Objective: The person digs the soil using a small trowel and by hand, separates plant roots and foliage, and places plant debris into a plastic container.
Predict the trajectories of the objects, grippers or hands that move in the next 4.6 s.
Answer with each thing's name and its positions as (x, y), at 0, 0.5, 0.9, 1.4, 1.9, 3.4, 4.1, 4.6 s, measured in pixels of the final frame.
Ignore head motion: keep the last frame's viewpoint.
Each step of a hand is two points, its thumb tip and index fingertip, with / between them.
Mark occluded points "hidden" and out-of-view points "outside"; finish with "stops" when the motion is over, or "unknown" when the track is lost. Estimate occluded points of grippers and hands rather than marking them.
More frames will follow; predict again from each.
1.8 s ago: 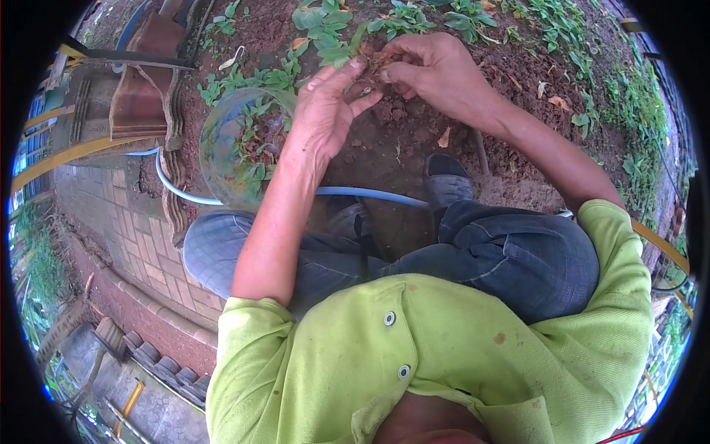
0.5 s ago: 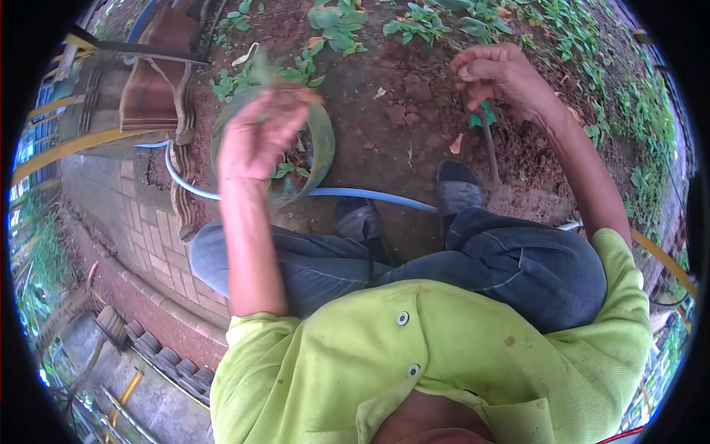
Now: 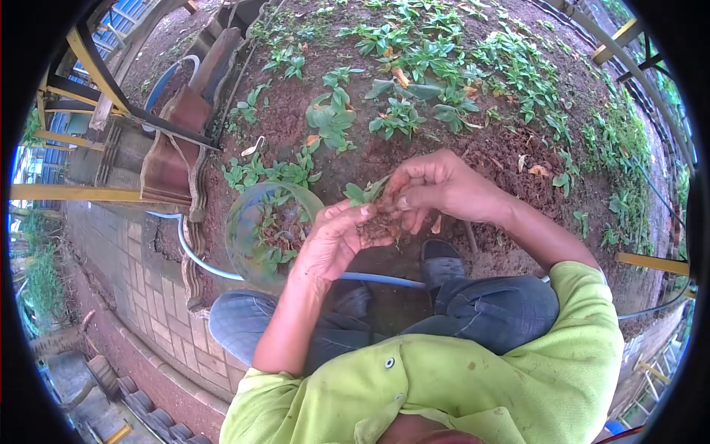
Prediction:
small trowel with green neck: (469, 231) (469, 231) (469, 231) (469, 231) hidden (458, 197) (446, 160) (420, 199)
broad-leaved plant with soil-covered roots: (372, 208) (358, 201) (275, 225) (348, 190) (346, 197) (281, 217) hidden hidden
left hand: (364, 207)/(376, 203) (364, 202)/(374, 193) (258, 212)/(268, 214) (343, 194)/(351, 181) (365, 203)/(365, 187) (286, 228)/(278, 222) (317, 211)/(300, 201) (318, 205)/(300, 191)
right hand: (402, 199)/(389, 201) (386, 198)/(383, 198) (419, 178)/(429, 171) (378, 209)/(373, 186) (384, 198)/(380, 193) (460, 222)/(471, 224) (465, 177)/(465, 167) (440, 222)/(435, 205)

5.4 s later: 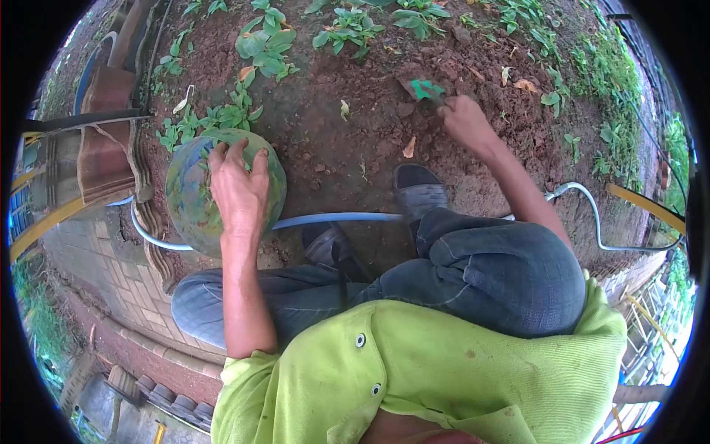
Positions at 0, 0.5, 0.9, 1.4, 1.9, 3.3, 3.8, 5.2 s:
small trowel with green neck: (428, 92) (420, 76) (412, 82) (410, 69) (437, 96) stops
small thin-stemmed seedling: hidden hidden hidden hidden (379, 43) (352, 91) (362, 114) (353, 82)
left hand: (258, 153)/(240, 140) (256, 152)/(239, 141) (263, 140)/(243, 130) (256, 146)/(235, 136) (251, 148)/(231, 138) (344, 82)/(362, 87) (347, 96)/(354, 93) (363, 92)/(355, 73)
right hand: (440, 111)/(446, 117) (430, 87)/(434, 91) (422, 93)/(423, 102) (422, 83)/(424, 86) (398, 62)/(401, 43) (382, 55)/(363, 47) (390, 94)/(372, 81) (393, 90)/(389, 80)

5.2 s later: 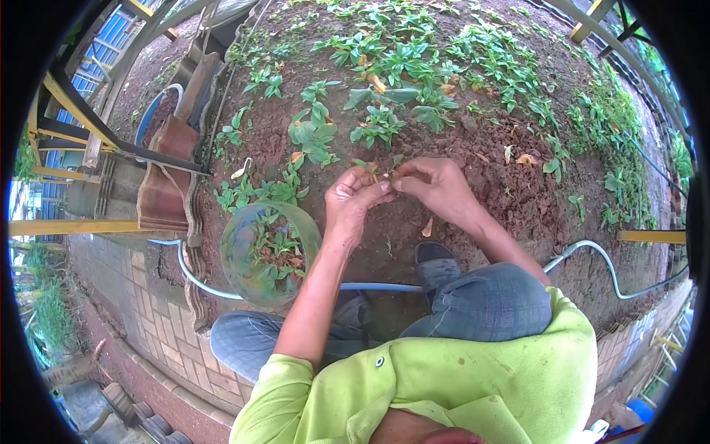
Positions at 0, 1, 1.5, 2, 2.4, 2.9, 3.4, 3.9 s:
small thin-stemmed seedling: (379, 174) (393, 187) (380, 185) (374, 183) (357, 178) (345, 178) (252, 236) hidden
left hand: (384, 183)/(379, 169) (397, 196)/(392, 177) (376, 190)/(370, 177) (388, 191)/(383, 179) (365, 184)/(356, 173) (347, 182)/(343, 173) (254, 236)/(254, 233) (254, 233)/(256, 229)
right hand: (404, 182)/(402, 173) (413, 188)/(406, 190) (426, 173)/(419, 167) (401, 191)/(405, 187) (404, 176)/(407, 181) (405, 179)/(410, 185) (400, 189)/(394, 181) (454, 212)/(465, 210)

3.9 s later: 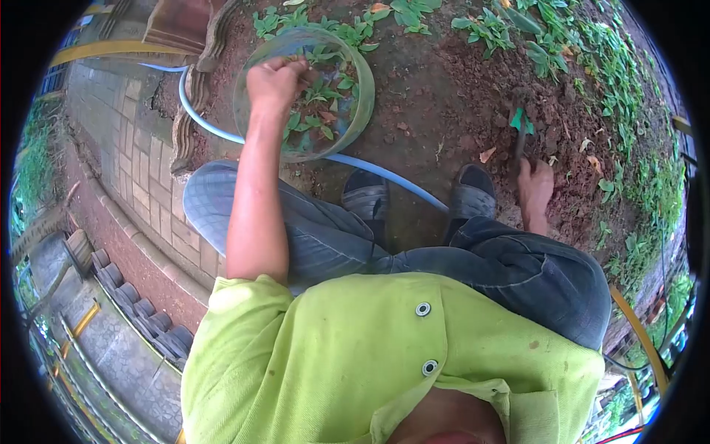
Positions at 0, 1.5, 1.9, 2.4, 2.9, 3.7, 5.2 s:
small trowel with green neck: (521, 125) (474, 103) (532, 94) (478, 82) (501, 79) (509, 28) (464, 59)
left hand: (300, 61)/(302, 59) (370, 86)/(369, 62) (371, 90)/(370, 74) (371, 89)/(354, 96) (379, 79)/(365, 78) (406, 93)/(402, 69) (310, 54)/(319, 45)
right hand: (523, 159)/(531, 164) (500, 133)/(499, 138) (532, 120)/(534, 119) (518, 101)/(514, 100) (527, 98)/(524, 108) (532, 43)/(532, 41) (463, 72)/(459, 76)

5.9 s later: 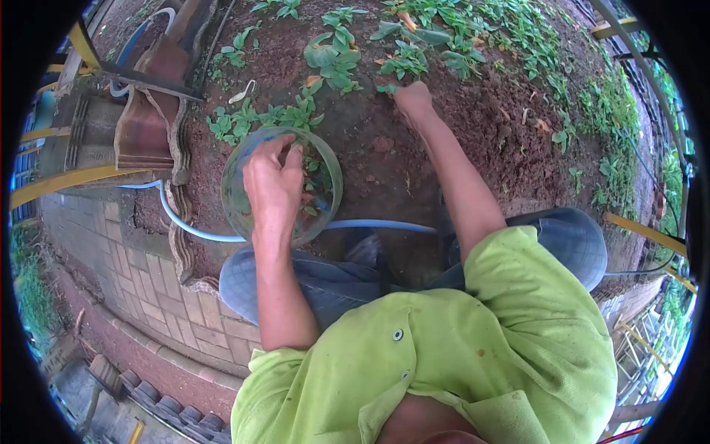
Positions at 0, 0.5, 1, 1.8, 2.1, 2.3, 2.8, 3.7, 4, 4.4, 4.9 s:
small trowel with green neck: (388, 90) (398, 98) (390, 97) (408, 112) (402, 108) (410, 107) (442, 108) (485, 76) (461, 93) (472, 77) (456, 90)
left hand: (295, 147)/(289, 136) (320, 148)/(309, 136) (318, 144)/(307, 133) (322, 148)/(311, 136) (319, 148)/(310, 137) (327, 145)/(314, 130) (323, 146)/(316, 131) (352, 143)/(341, 133) (347, 158)/(341, 148) (342, 152)/(338, 141) (328, 152)/(325, 140)
right hand: (396, 90)/(399, 93) (400, 103)/(397, 108) (385, 100)/(391, 104) (414, 115)/(414, 115) (407, 115)/(408, 114) (415, 112)/(417, 113) (443, 115)/(444, 117) (491, 85)/(489, 83) (474, 103)/(475, 104) (472, 95)/(473, 95) (463, 94)/(462, 95)

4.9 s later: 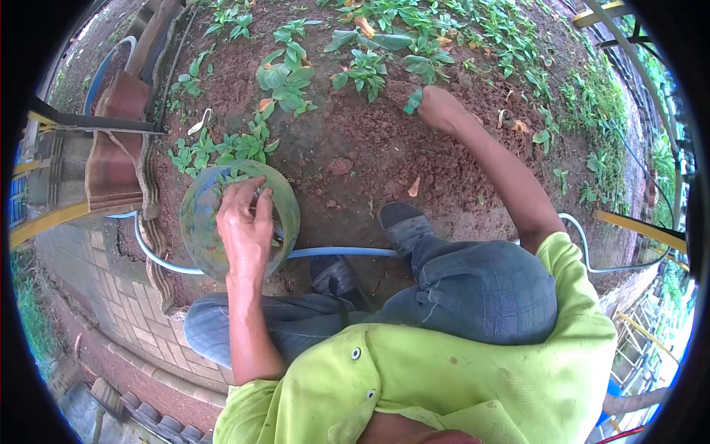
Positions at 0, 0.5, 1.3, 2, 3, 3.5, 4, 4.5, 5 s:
small trowel with green neck: (414, 101) (407, 101) (408, 89) hidden (434, 128) stops
small narrow-leaved plant with roots: (364, 78) (364, 78) (364, 78) (364, 78) (342, 146) (347, 145) (341, 132) (352, 132) (328, 138)
left hand: (265, 194)/(261, 181) (273, 185)/(271, 172) (269, 187)/(265, 174) (250, 193)/(247, 181) (326, 155)/(327, 142) (332, 154)/(331, 142) (335, 153)/(336, 141) (345, 156)/(342, 143) (325, 151)/(332, 144)
right hand: (424, 104)/(425, 104) (415, 115)/(417, 113) (416, 102)/(418, 99) (426, 122)/(427, 118) (353, 141)/(336, 130) (373, 128)/(366, 127) (397, 128)/(392, 108) (373, 134)/(369, 126) (364, 148)/(357, 137)

